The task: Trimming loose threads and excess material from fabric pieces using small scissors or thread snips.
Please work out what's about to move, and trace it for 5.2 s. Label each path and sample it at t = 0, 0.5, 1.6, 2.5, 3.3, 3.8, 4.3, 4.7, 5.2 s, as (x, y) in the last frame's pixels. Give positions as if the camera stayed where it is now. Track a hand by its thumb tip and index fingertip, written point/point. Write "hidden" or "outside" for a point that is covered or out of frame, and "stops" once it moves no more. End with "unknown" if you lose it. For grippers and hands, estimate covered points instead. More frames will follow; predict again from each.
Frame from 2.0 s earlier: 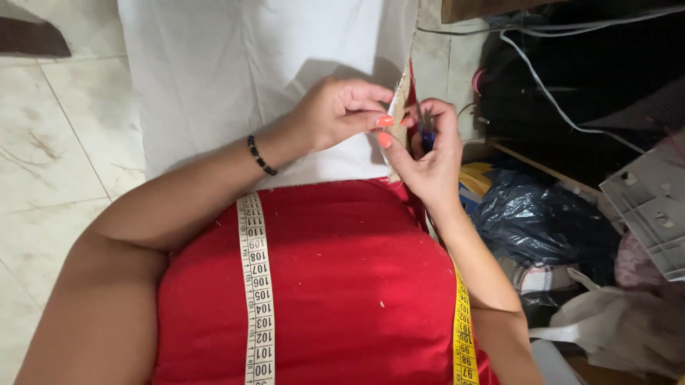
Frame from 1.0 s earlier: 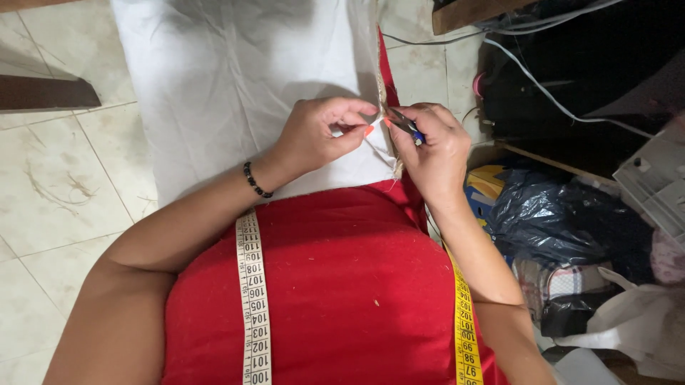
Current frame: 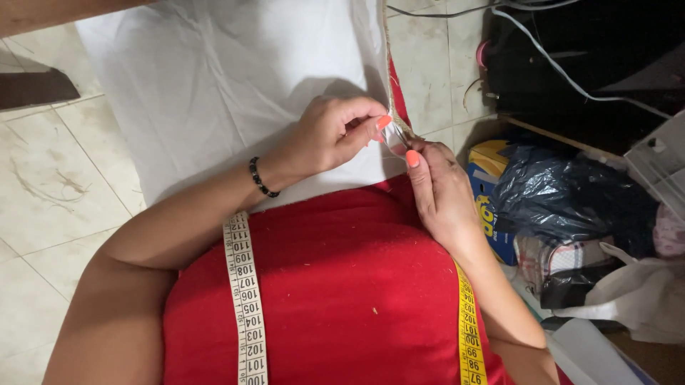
blue-handled thread snips: (405, 140) (404, 138) (400, 144) (404, 138) (401, 139) (402, 139) (429, 136) (412, 122) (420, 124)
left hand: (381, 119)/(386, 123) (390, 121)/(395, 128) (395, 116)/(388, 120) (385, 113)/(389, 115) (383, 124)/(381, 127) (386, 131)/(385, 131) (375, 121)/(376, 119) (387, 127)/(373, 113) (377, 121)/(374, 115)
right hand: (413, 150)/(404, 150) (411, 153)/(402, 151) (398, 153)/(399, 144) (411, 147)/(395, 152) (408, 146)/(393, 157) (406, 145)/(395, 156) (397, 135)/(417, 111) (380, 127)/(399, 112) (398, 119)/(412, 110)

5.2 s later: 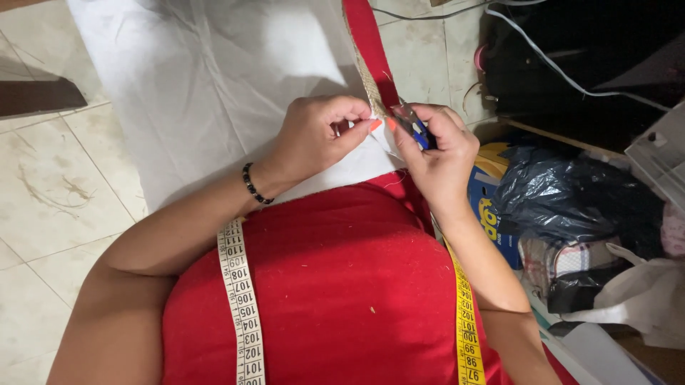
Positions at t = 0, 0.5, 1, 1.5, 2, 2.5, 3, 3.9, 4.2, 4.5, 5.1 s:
white fabric piece with burlap backing: (238, 91) (238, 92) (256, 83) (257, 83) (252, 88) (250, 87) (249, 88) (240, 90) (239, 90) (242, 83) (274, 79)
blue-handled thread snips: (413, 125) (433, 124) (429, 135) (400, 140) (397, 125) (400, 125) (405, 122) (428, 100) (411, 113) (420, 119) (439, 111)
left hand: (372, 123)/(369, 117) (370, 129)/(364, 124) (392, 111)/(392, 97) (380, 110)/(387, 101) (379, 114)/(388, 108) (379, 112)/(390, 107) (377, 113)/(387, 108) (359, 121)/(364, 119) (362, 121)/(357, 117) (377, 110)/(367, 95) (402, 85)/(410, 83)
right hand: (392, 121)/(405, 112) (409, 117)/(424, 113) (406, 127)/(423, 122) (403, 147)/(404, 138) (404, 134)/(395, 129) (405, 131)/(393, 134) (411, 135)/(401, 144) (404, 96)/(421, 86) (392, 108)/(406, 101) (394, 116)/(408, 109) (419, 109)/(432, 102)

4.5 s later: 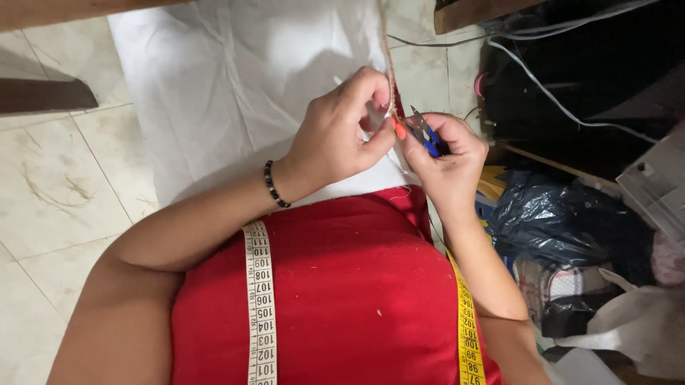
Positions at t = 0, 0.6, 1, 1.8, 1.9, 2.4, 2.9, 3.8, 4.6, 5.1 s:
white fabric piece with burlap backing: (262, 91) (291, 89) (307, 82) (302, 84) (301, 85) (301, 85) (300, 85) (302, 85) (285, 84) (281, 83)
blue-handled thread snips: (425, 134) (442, 128) (457, 147) (416, 124) (416, 124) (415, 123) (415, 121) (414, 121) (427, 119) (440, 113)
left hand: (386, 123)/(378, 108) (409, 101)/(417, 100) (404, 99)/(410, 96) (396, 104)/(405, 100) (395, 104)/(404, 100) (391, 105)/(403, 101) (395, 104)/(404, 100) (405, 107)/(414, 106) (390, 100)/(393, 96) (380, 101)/(380, 91)
right hand: (400, 129)/(414, 124) (424, 126)/(436, 119) (458, 143)/(451, 135) (424, 133)/(402, 131) (422, 134)/(401, 132) (422, 130)/(400, 132) (423, 129)/(400, 137) (420, 129)/(402, 148) (403, 107)/(413, 99) (416, 103)/(425, 98)

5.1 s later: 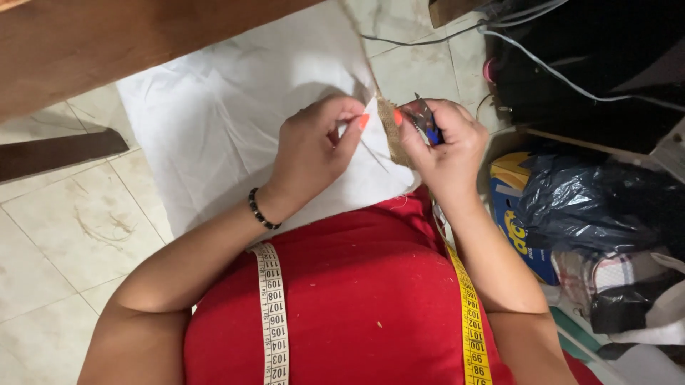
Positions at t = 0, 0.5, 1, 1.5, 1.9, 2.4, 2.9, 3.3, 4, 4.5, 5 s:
blue-handled thread snips: (426, 122) (432, 136) (445, 117) (390, 129) (390, 123) (391, 117) (394, 122) (417, 125) (405, 100) (375, 122) (373, 117)
left hand: (363, 120)/(362, 111) (379, 112)/(379, 93) (375, 107)/(381, 102) (373, 101)/(378, 98) (370, 101)/(375, 98) (370, 102)/(378, 99) (370, 105)/(378, 99) (368, 107)/(371, 106) (357, 101)/(359, 98) (351, 99)/(358, 92) (351, 102)/(359, 97)
right hand: (400, 116)/(409, 110) (399, 130)/(406, 125) (418, 106)/(427, 103) (400, 137)/(388, 134) (399, 133)/(385, 131) (401, 122)/(384, 132) (402, 125)/(388, 139) (384, 120)/(398, 94) (378, 98)/(389, 89) (375, 130)/(370, 128) (379, 126)/(369, 125)

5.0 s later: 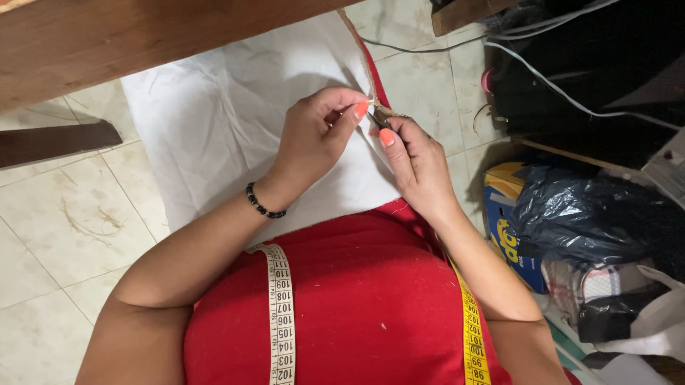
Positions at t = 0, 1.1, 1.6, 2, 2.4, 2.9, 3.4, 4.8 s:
white fabric piece with burlap backing: (269, 126) (270, 124) (270, 124) (268, 127) (268, 128) (270, 126) (269, 131) (242, 158)
blue-handled thread snips: (382, 121) (389, 118) (389, 117) (390, 119) (390, 116) (400, 119) (397, 119) (385, 140)
left hand: (361, 105)/(368, 100) (364, 107)/(373, 104) (365, 109)/(373, 105) (367, 110)/(374, 108) (368, 111)/(375, 108) (366, 105)/(373, 102) (361, 113)/(365, 107) (339, 139)/(341, 144)
right hand: (387, 130)/(377, 128) (400, 126)/(377, 143) (399, 128)/(379, 141) (397, 123)/(382, 142) (397, 120)/(381, 144) (409, 121)/(389, 142) (371, 118)/(387, 100) (363, 139)/(373, 123)

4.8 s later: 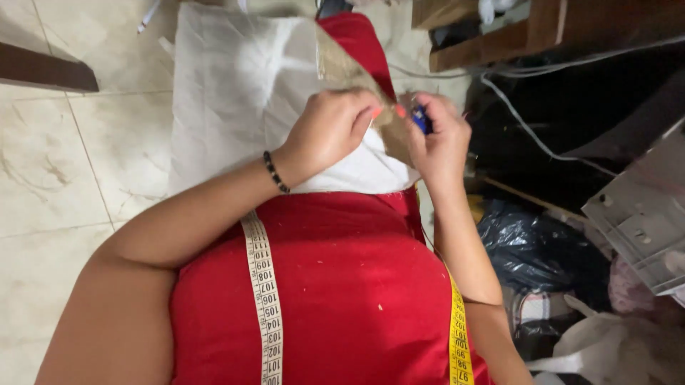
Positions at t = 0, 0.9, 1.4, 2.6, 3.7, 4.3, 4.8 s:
white fabric piece with burlap backing: (284, 107) (291, 90) (291, 89) (298, 95) (310, 85) stops
blue-handled thread snips: (420, 117) (399, 112) (401, 110) (414, 100) (403, 99) stops
left hand: (375, 110)/(376, 115) (384, 86)/(386, 91) (385, 84)/(389, 89) (384, 90)/(378, 90) (395, 75)/(393, 74) stops
right hand: (400, 112)/(412, 100) (407, 121)/(395, 120) (411, 119)/(393, 120) (398, 96)/(405, 87) (414, 112)/(388, 121) (417, 103)/(385, 111) (415, 102)/(385, 111)

